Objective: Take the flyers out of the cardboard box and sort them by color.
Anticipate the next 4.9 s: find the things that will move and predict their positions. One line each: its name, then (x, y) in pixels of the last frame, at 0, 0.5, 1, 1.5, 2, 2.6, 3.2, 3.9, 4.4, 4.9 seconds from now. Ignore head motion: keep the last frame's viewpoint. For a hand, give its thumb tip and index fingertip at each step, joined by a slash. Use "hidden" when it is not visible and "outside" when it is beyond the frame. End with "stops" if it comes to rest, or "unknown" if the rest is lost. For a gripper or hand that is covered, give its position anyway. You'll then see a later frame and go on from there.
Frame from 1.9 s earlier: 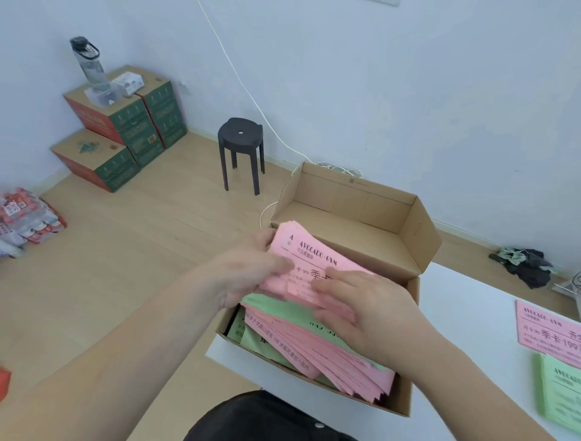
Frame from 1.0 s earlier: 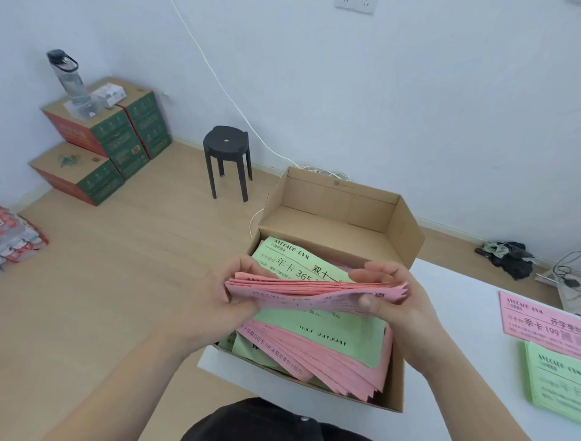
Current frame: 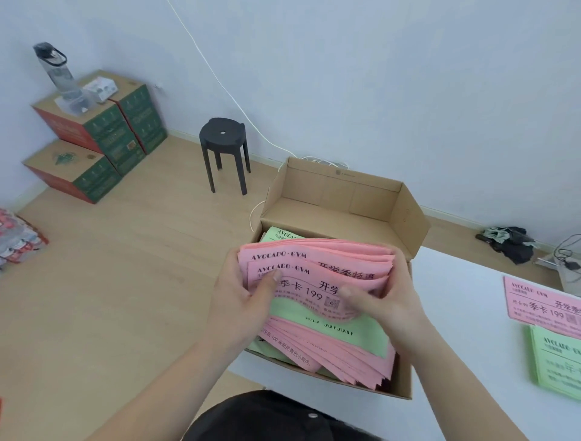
stack of pink flyers: (316, 275) (520, 323) (556, 414) (555, 423) (549, 417) (551, 417) (575, 366) (574, 310) (560, 310) (560, 313)
left hand: (276, 273)/(264, 256) (477, 333)/(474, 324) (518, 413)/(512, 383) (527, 376)/(518, 386) (512, 408)/(509, 391) (514, 398)/(507, 375) (550, 335)/(548, 329) (538, 291)/(555, 290) (545, 307)/(524, 284) (526, 326)/(517, 270)
right hand: (336, 287)/(359, 254) (548, 344)/(576, 335) outside outside outside outside outside outside outside outside

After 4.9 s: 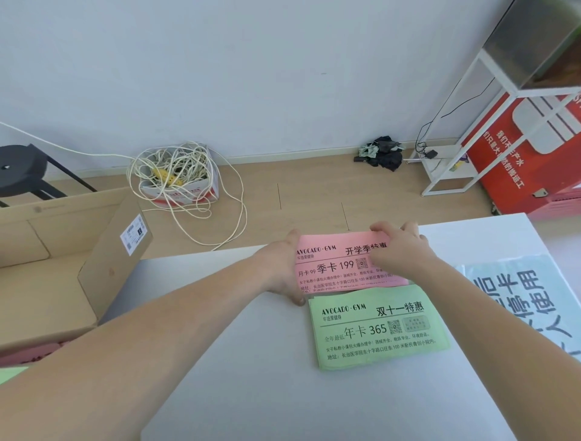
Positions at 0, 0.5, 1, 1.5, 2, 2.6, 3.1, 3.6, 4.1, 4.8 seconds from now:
stack of green flyers: (377, 326) (377, 326) (377, 326) (377, 326) (373, 326) (363, 327) (350, 324) stops
bundle of green flyers: (9, 373) (9, 373) (9, 373) (9, 373) (9, 373) (9, 373) (9, 373) (44, 383) (34, 379) (28, 382)
left hand: (304, 304)/(297, 234) (303, 301)/(298, 248) (309, 312)/(296, 248) (301, 290)/(301, 271) (318, 345)/(316, 345) (302, 350)/(288, 351) outside outside outside outside
right hand: (381, 254)/(368, 225) (377, 246)/(370, 229) (373, 267)/(393, 240) (364, 287)/(387, 240) (442, 317)/(438, 298) (407, 321)/(415, 294) outside outside outside outside

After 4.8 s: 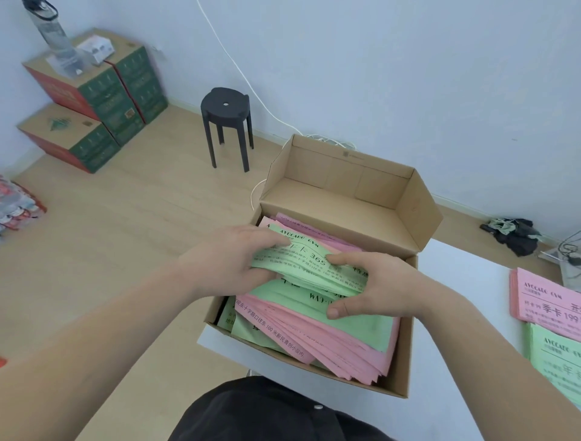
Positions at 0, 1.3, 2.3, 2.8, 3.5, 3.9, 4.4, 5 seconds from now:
bundle of green flyers: (307, 264) (315, 259) (349, 272) (345, 271) (345, 248) (341, 240) (351, 225) (317, 254)
left hand: (281, 272)/(288, 243) (285, 234)/(300, 215) (285, 242)/(276, 225) (266, 223)/(274, 229) (279, 211)/(276, 212) (301, 205)/(308, 207) (281, 210)/(302, 209) (282, 213)/(287, 236)
right hand: (326, 312)/(326, 252) (318, 276)/(333, 240) (358, 264)/(352, 248) (359, 264)/(358, 246) (378, 244)/(369, 225) (371, 234)/(368, 213) (409, 230)/(404, 218) (336, 253)/(340, 234)

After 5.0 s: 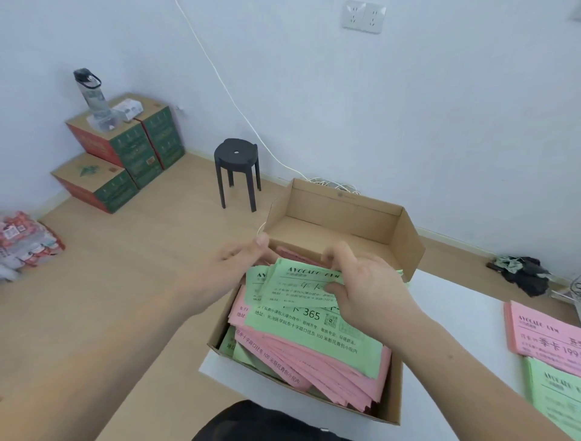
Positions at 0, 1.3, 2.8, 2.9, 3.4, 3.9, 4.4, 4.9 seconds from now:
bundle of green flyers: (313, 285) (357, 286) (316, 311) (315, 312) (312, 324) stops
left hand: (277, 243)/(283, 264) (247, 267)/(253, 259) (279, 296)/(288, 274) (277, 299)/(284, 277) (268, 310)/(259, 257) (275, 314)/(268, 282) (272, 322)/(276, 283) (271, 329)/(276, 286)
right hand: (326, 280)/(328, 262) (399, 289)/(396, 279) (356, 323)/(357, 301) (357, 322)/(358, 300) (356, 328)/(353, 309) (359, 324)/(359, 316) (358, 318)/(356, 307) (354, 314)/(355, 304)

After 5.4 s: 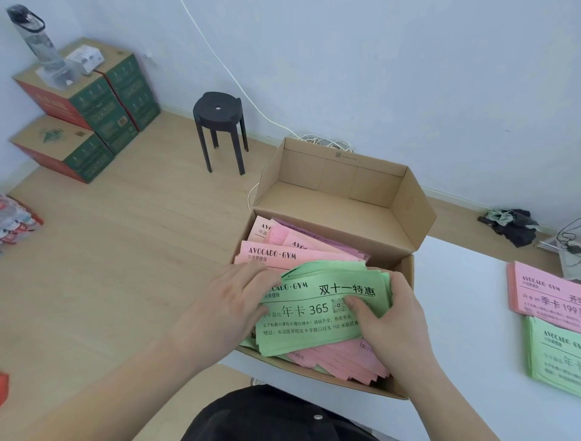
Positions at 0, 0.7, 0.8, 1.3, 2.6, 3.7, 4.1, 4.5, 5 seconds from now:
bundle of green flyers: (320, 307) (307, 275) (320, 270) (319, 276) (546, 353) (542, 358) (568, 361) stops
bundle of pink flyers: (338, 359) (338, 359) (338, 359) (338, 359) (338, 359) (338, 359) (338, 359) (338, 290) (329, 279)
left hand: (263, 313)/(279, 280) (275, 277)/(289, 259) (276, 270)/(293, 256) (265, 296)/(269, 274) (572, 336)/outside (576, 406)/(548, 360) (479, 344)/(493, 327) (304, 297)/(298, 270) (293, 301)/(296, 249)
right hand: (350, 298)/(364, 281) (369, 297)/(407, 243) (382, 295)/(391, 243) (370, 301)/(373, 279) outside outside (493, 308)/(481, 300) (339, 307)/(352, 285) (359, 277)/(365, 256)

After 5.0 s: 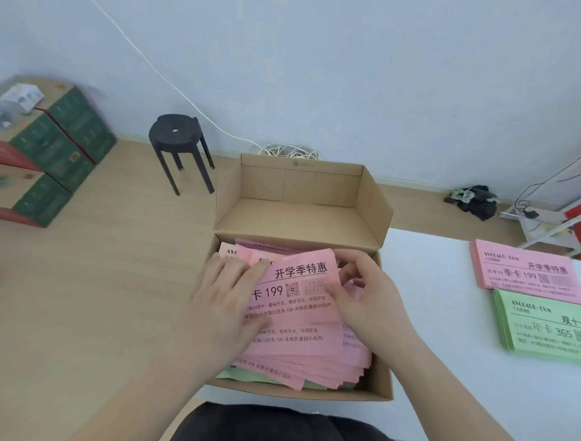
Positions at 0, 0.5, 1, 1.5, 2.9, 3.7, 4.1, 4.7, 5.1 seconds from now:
bundle of pink flyers: (286, 300) (287, 340) (286, 352) (288, 327) (307, 284) (329, 270) (337, 276) (347, 267) (347, 267)
single pink flyer: hidden hidden hidden hidden (271, 356) (271, 356) (252, 349) (293, 317) (297, 298)
left hand: (267, 321)/(261, 267) (263, 321)/(261, 303) (242, 347)/(248, 330) (232, 326)/(202, 257) (280, 306)/(275, 272) (311, 264)/(310, 241) (232, 335)/(248, 286) (279, 269)/(285, 270) (280, 262)/(273, 262)
right hand: (328, 284)/(329, 263) (318, 330)/(316, 266) (328, 354)/(324, 334) (328, 335)/(315, 314) (351, 292)/(358, 243) (371, 280)/(365, 258) (365, 280)/(368, 258) (341, 292)/(344, 265) (342, 291)/(340, 262)

